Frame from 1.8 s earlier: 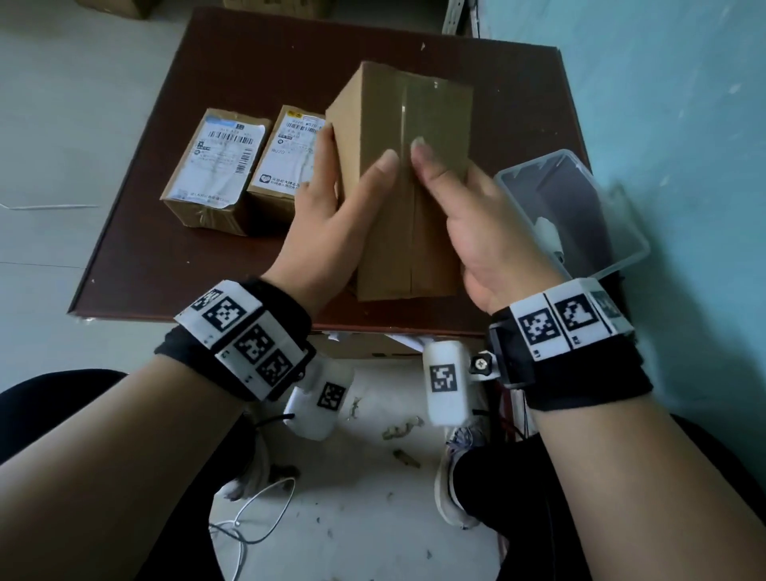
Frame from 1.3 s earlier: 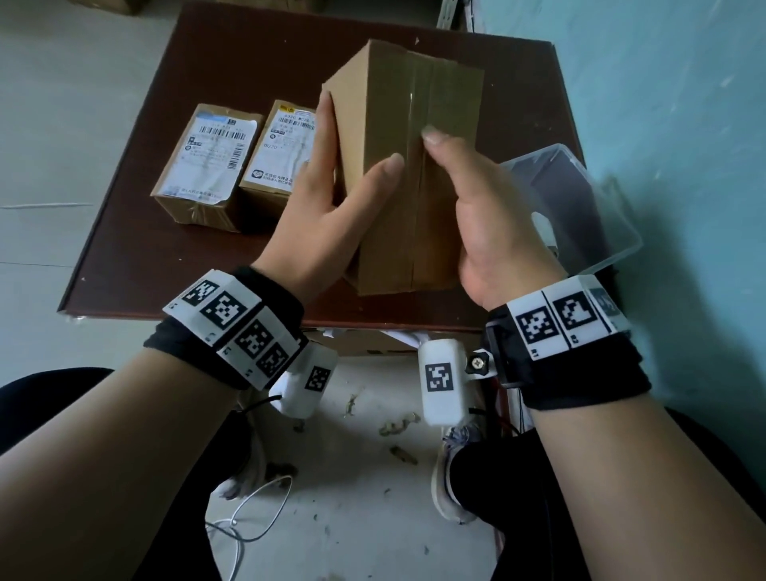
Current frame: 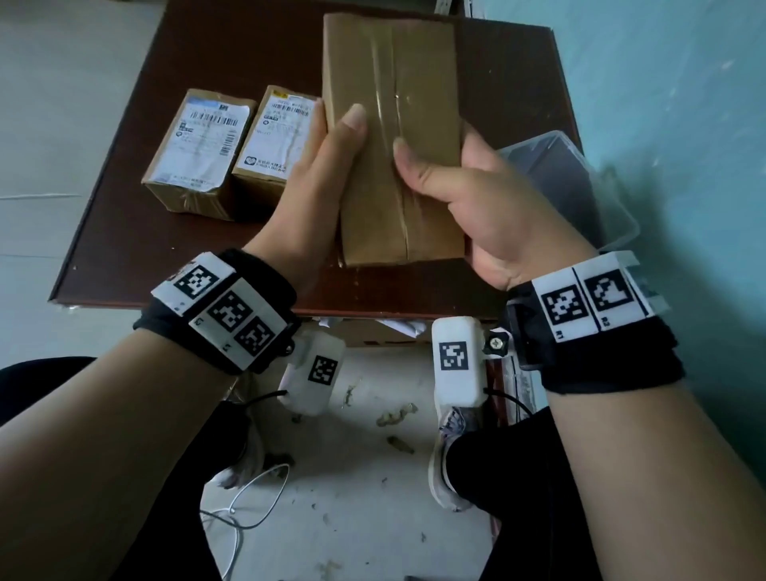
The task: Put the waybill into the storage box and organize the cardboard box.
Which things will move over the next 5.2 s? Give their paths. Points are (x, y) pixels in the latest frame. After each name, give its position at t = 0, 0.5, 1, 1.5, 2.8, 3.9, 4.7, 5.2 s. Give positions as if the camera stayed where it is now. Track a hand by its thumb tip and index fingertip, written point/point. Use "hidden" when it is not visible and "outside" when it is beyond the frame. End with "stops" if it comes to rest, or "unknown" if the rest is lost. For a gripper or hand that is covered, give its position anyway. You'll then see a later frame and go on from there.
large plain taped cardboard box: (394, 139) (391, 150) (410, 149) (395, 156) (346, 155) (359, 148) (328, 106) (361, 99)
left hand: (374, 115)/(377, 122) (359, 131)/(356, 112) (390, 149)/(348, 93) (406, 180)/(343, 104) (324, 84)/(369, 118) (340, 91)/(342, 101) (271, 29)/(246, 39) (351, 102)/outside
right hand: (391, 149)/(405, 119) (411, 130)/(418, 100) (440, 87)/(424, 103) (415, 99)/(428, 95) (354, 199)/(389, 101) (412, 124)/(399, 131) (372, 139)/(402, 118) (399, 111)/(472, 88)

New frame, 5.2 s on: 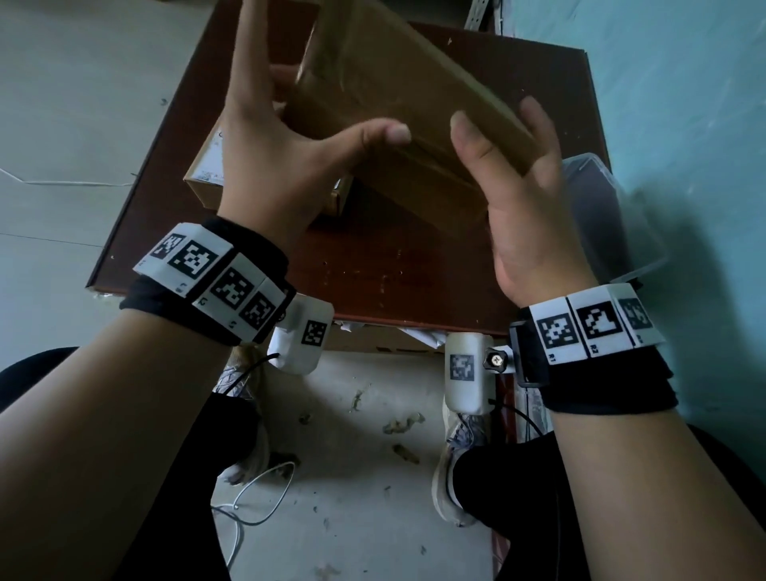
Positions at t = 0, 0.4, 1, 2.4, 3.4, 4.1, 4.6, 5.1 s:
large plain taped cardboard box: (409, 114) (461, 120) (476, 121) (382, 122) (394, 151) (384, 135) (402, 167) (415, 154)
left hand: (405, 118)/(276, 12) (370, 96)/(382, 111) (419, 132)/(389, 111) (404, 121)/(306, 81) (338, 66)/(343, 87) (418, 178)/(331, 46) (347, 37)/(358, 70) (419, 101)/(363, 57)
right hand: (449, 129)/(514, 109) (464, 116)/(550, 104) (517, 100)/(548, 100) (449, 136)/(464, 170) (393, 212)/(450, 165) (413, 229)/(420, 182) (432, 174)/(413, 229) (458, 164)/(432, 211)

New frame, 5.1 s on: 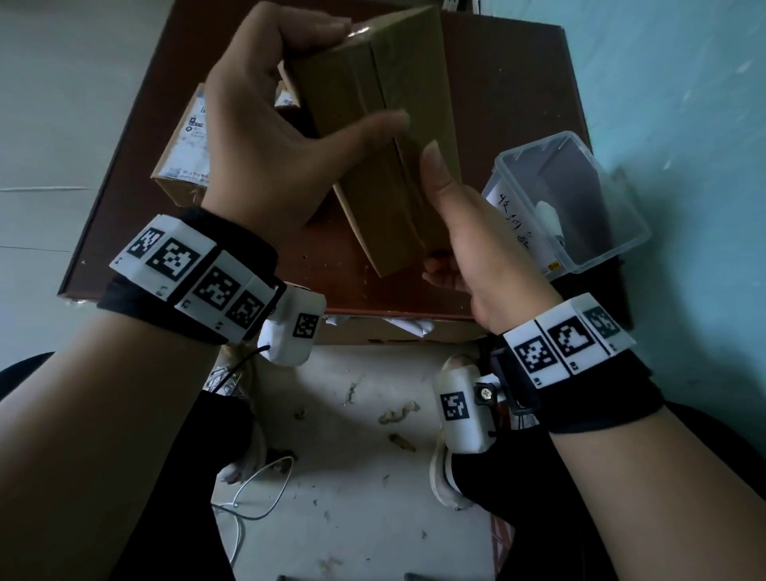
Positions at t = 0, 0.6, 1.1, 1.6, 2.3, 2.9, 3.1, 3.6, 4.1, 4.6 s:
large plain taped cardboard box: (383, 139) (378, 148) (389, 157) (395, 160) (411, 135) (397, 144) (401, 143) (390, 143) (390, 127) (385, 136)
left hand: (381, 83)/(322, 39) (379, 95)/(332, 64) (402, 128)/(327, 60) (385, 117)/(343, 73) (392, 119)/(353, 64) (378, 108)/(383, 129) (392, 121)/(385, 127) (384, 101)/(366, 154) (391, 114)/(329, 116) (378, 102)/(340, 117)
right hand: (427, 147)/(407, 198) (416, 150)/(407, 200) (417, 148)/(406, 156) (398, 179)/(402, 161) (427, 139)/(421, 142) (396, 170)/(415, 132) (415, 142)/(412, 128) (386, 171)/(425, 121) (382, 179)/(416, 122) (383, 178)/(429, 113)

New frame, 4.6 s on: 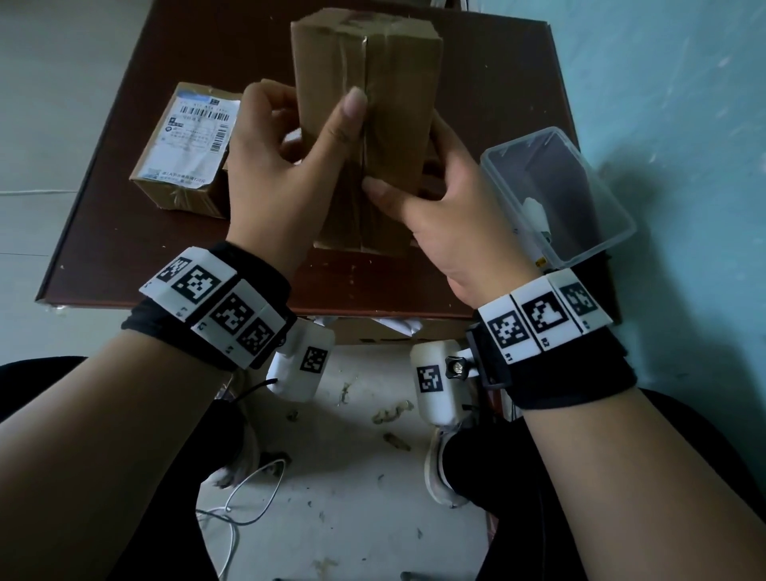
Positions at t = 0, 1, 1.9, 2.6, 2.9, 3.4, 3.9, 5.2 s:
large plain taped cardboard box: (365, 132) (385, 157) (392, 150) (384, 140) (372, 121) (405, 110) (400, 111) (400, 125)
left hand: (355, 97)/(319, 113) (386, 145)/(354, 109) (368, 101)/(341, 127) (361, 95)/(344, 131) (345, 73)/(353, 141) (352, 112)/(357, 164) (374, 90)/(354, 151) (381, 101)/(371, 153)
right hand: (365, 175)/(411, 108) (389, 134)/(399, 120) (400, 125)/(395, 119) (368, 160)/(391, 126) (361, 142)/(407, 97) (433, 104)/(396, 128) (419, 89)/(419, 110) (419, 98)/(459, 92)

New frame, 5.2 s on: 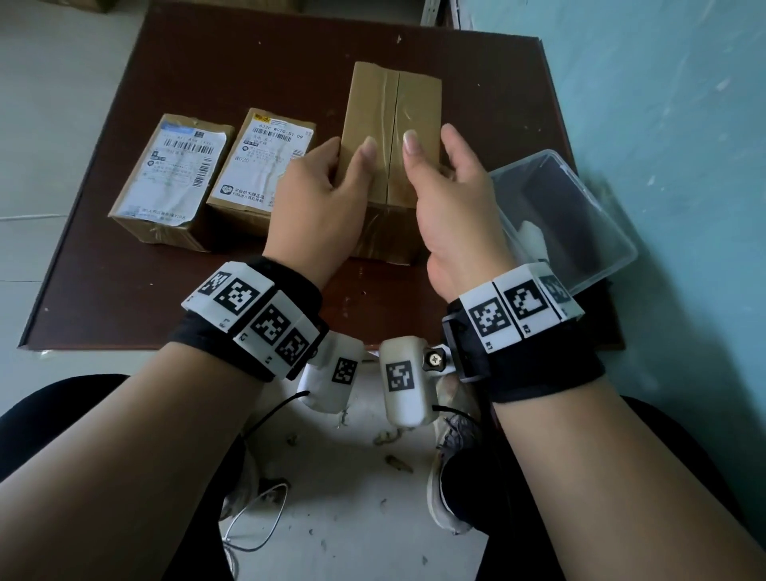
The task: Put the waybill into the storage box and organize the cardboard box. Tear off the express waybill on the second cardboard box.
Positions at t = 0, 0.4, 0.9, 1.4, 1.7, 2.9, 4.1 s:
small cardboard box with yellow-cornered waybill: (259, 170) (259, 170) (259, 170) (259, 170) (259, 170) (254, 151) (292, 52)
left hand: (371, 138)/(362, 188) (330, 142)/(339, 185) (272, 134)/(263, 203) (221, 125)/(245, 152) (219, 119)/(242, 158) (239, 168)/(225, 194) (252, 78)/(260, 149)
right hand: (409, 133)/(451, 122) (420, 162)/(452, 124) (353, 172)/(363, 132) (259, 155)/(260, 147) (257, 146)/(260, 155) (276, 190)/(298, 166) (313, 126)/(365, 71)

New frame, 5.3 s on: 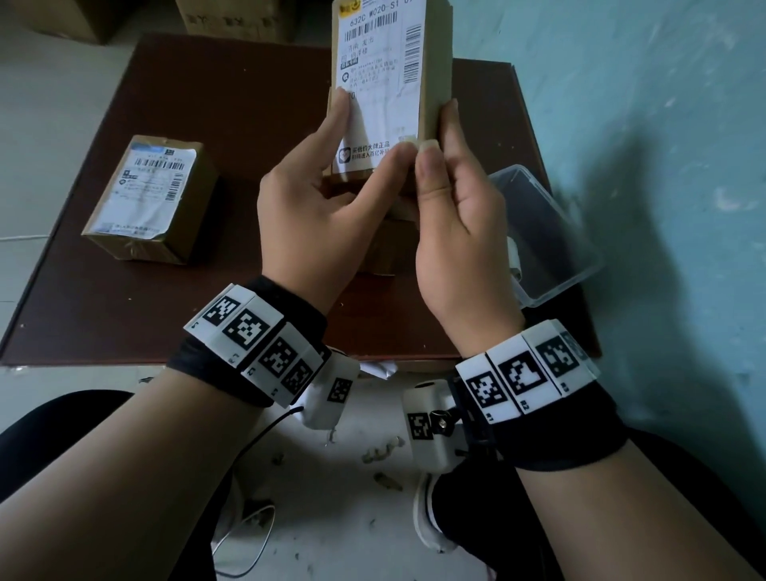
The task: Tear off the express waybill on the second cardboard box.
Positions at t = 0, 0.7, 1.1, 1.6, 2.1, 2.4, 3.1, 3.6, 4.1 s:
small cardboard box with yellow-cornered waybill: (390, 84) (357, 71) (351, 78) (356, 79) (357, 80) (356, 81) (355, 83) (352, 76) (348, 75)
left hand: (397, 138)/(334, 93) (355, 126)/(333, 105) (351, 133)/(335, 108) (337, 131)/(342, 111) (335, 128)/(339, 109) (327, 127)/(347, 123) (332, 128)/(342, 115) (339, 125)/(340, 112) (319, 127)/(328, 113)
right hand: (430, 150)/(449, 109) (397, 130)/(428, 92) (395, 131)/(419, 103) (396, 134)/(420, 105) (396, 131)/(413, 107) (400, 130)/(414, 107) (399, 130)/(413, 107) (397, 129)/(410, 104) (387, 133)/(400, 112)

